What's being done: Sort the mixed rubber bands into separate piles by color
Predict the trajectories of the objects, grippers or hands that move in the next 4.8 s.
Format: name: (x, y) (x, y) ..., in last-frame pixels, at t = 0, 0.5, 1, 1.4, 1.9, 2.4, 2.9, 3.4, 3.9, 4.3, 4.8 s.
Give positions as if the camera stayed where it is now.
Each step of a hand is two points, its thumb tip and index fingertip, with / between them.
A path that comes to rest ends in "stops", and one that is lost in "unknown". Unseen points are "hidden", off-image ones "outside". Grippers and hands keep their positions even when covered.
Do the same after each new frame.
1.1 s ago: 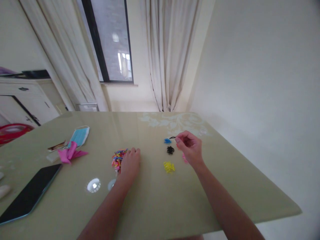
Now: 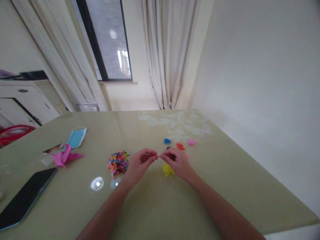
red rubber band: (158, 157) (162, 154) (166, 153) (182, 144) hidden hidden hidden hidden hidden hidden hidden
pink rubber band: hidden hidden hidden hidden (157, 156) (160, 160) (169, 151) (184, 152) (187, 158) hidden hidden
left hand: (157, 157)/(156, 155) (150, 157)/(151, 154) (137, 163)/(139, 165) (142, 155)/(144, 158) (156, 159)/(154, 155) (159, 161)/(158, 159) (139, 158)/(137, 153) (137, 157)/(140, 158) (140, 154)/(142, 155) (153, 156)/(153, 154) (159, 163)/(160, 162)
right hand: (160, 155)/(161, 158) (165, 153)/(165, 156) (171, 151)/(171, 153) (184, 143)/(183, 145) (170, 148)/(169, 149) (160, 159)/(161, 162) (173, 148)/(172, 150) (183, 151)/(187, 156) (187, 157)/(191, 162) (171, 154)/(177, 160) (160, 161)/(161, 164)

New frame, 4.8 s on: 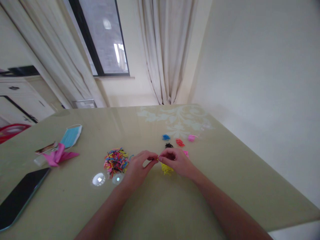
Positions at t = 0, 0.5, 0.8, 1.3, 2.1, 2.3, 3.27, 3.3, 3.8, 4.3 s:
yellow rubber band: (158, 159) (169, 152) (170, 153) (167, 167) hidden hidden hidden hidden hidden hidden
black rubber band: hidden hidden hidden hidden (159, 162) (165, 153) (170, 149) (170, 149) hidden hidden
left hand: (157, 160)/(158, 159) (146, 156)/(149, 156) (145, 158)/(147, 156) (146, 157)/(147, 158) (161, 166)/(159, 160) (153, 160)/(152, 155) (132, 155)/(134, 157) (133, 155)/(134, 157) (153, 156)/(154, 155) (158, 159)/(159, 159)
right hand: (158, 158)/(159, 161) (171, 151)/(171, 151) (174, 152)/(173, 151) (170, 168)/(168, 168) (160, 164)/(161, 165) (167, 155)/(169, 157) (172, 149)/(172, 152) (172, 149)/(172, 151) (161, 153)/(163, 154) (159, 159)/(159, 160)

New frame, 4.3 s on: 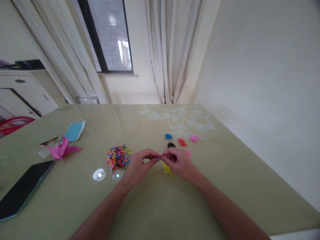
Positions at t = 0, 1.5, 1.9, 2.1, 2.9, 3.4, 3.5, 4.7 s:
blue rubber band: (159, 159) (172, 137) hidden hidden hidden hidden hidden hidden
left hand: (160, 158)/(161, 158) (132, 149)/(134, 151) (145, 145)/(147, 144) (152, 147)/(153, 146) (134, 148)/(135, 146) (129, 148)/(131, 151) (130, 148)/(132, 150) (155, 155)/(154, 153)
right hand: (161, 158)/(161, 158) (174, 137)/(174, 138) (172, 136)/(172, 137) (162, 147)/(162, 146) (172, 147)/(167, 152) (178, 145)/(173, 152) (171, 150)/(171, 154) (165, 151)/(165, 153)

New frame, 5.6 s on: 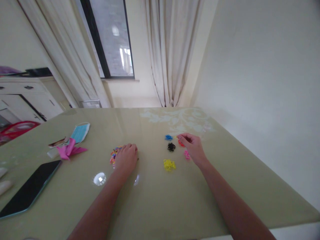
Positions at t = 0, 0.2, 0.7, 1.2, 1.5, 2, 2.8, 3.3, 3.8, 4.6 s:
yellow rubber band: (177, 137) (174, 140) (169, 159) hidden hidden hidden hidden hidden hidden hidden
yellow rubber band: hidden hidden (150, 146) (161, 153) (162, 154) (164, 156) (178, 151) (168, 166) hidden hidden
left hand: (135, 149)/(135, 152) (135, 147)/(136, 150) (149, 148)/(150, 147) (159, 155)/(159, 152) (160, 156)/(160, 153) (162, 157)/(161, 153) (135, 152)/(135, 154) (135, 149)/(135, 152) (137, 149)/(139, 148) (161, 156)/(158, 155)
right hand: (178, 136)/(177, 139) (176, 140)/(176, 144) (167, 157)/(173, 160) (163, 154)/(165, 156) (162, 155)/(164, 157) (164, 153)/(165, 155) (180, 152)/(182, 151) (170, 166)/(169, 167) (164, 160)/(167, 160) (160, 155)/(161, 157)

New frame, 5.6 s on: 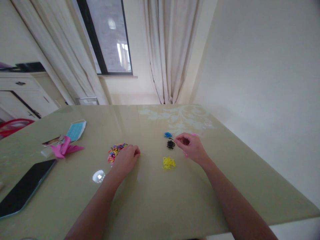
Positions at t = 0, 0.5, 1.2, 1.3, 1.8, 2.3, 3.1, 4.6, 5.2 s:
yellow rubber band: hidden hidden (163, 149) (172, 140) (179, 138) (165, 164) hidden hidden hidden
blue rubber band: hidden hidden hidden hidden hidden hidden (164, 145) (169, 138) hidden
left hand: (136, 154)/(138, 156) (146, 148)/(147, 151) (155, 153)/(155, 152) (145, 151)/(145, 149) (134, 149)/(134, 152) (133, 145)/(135, 147) (152, 147)/(154, 147) (136, 145)/(137, 147) (158, 154)/(157, 153)
right hand: (174, 141)/(175, 143) (170, 145)/(171, 147) (165, 147)/(166, 150) (174, 141)/(173, 144) (180, 138)/(179, 142) (167, 164)/(169, 165) (165, 149)/(166, 152) (171, 138)/(169, 139) (159, 150)/(159, 152)

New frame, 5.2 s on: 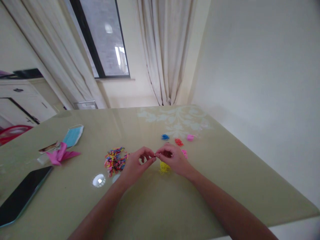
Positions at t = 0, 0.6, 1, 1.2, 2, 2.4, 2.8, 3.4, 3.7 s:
black rubber band: (155, 156) (177, 140) (169, 143) (167, 148) hidden hidden hidden hidden hidden
red rubber band: hidden hidden hidden hidden (156, 158) (158, 158) (179, 141) stops
left hand: (156, 157)/(154, 156) (128, 153)/(128, 155) (128, 152)/(128, 156) (129, 150)/(129, 152) (155, 158)/(154, 153) (156, 159)/(156, 154) (133, 156)/(133, 154) (132, 152)/(133, 155) (139, 149)/(140, 151)
right hand: (156, 153)/(156, 155) (179, 141)/(180, 140) (170, 143)/(170, 143) (168, 147)/(167, 148) (156, 159)/(156, 156) (159, 158)/(158, 158) (180, 140)/(179, 141) stops

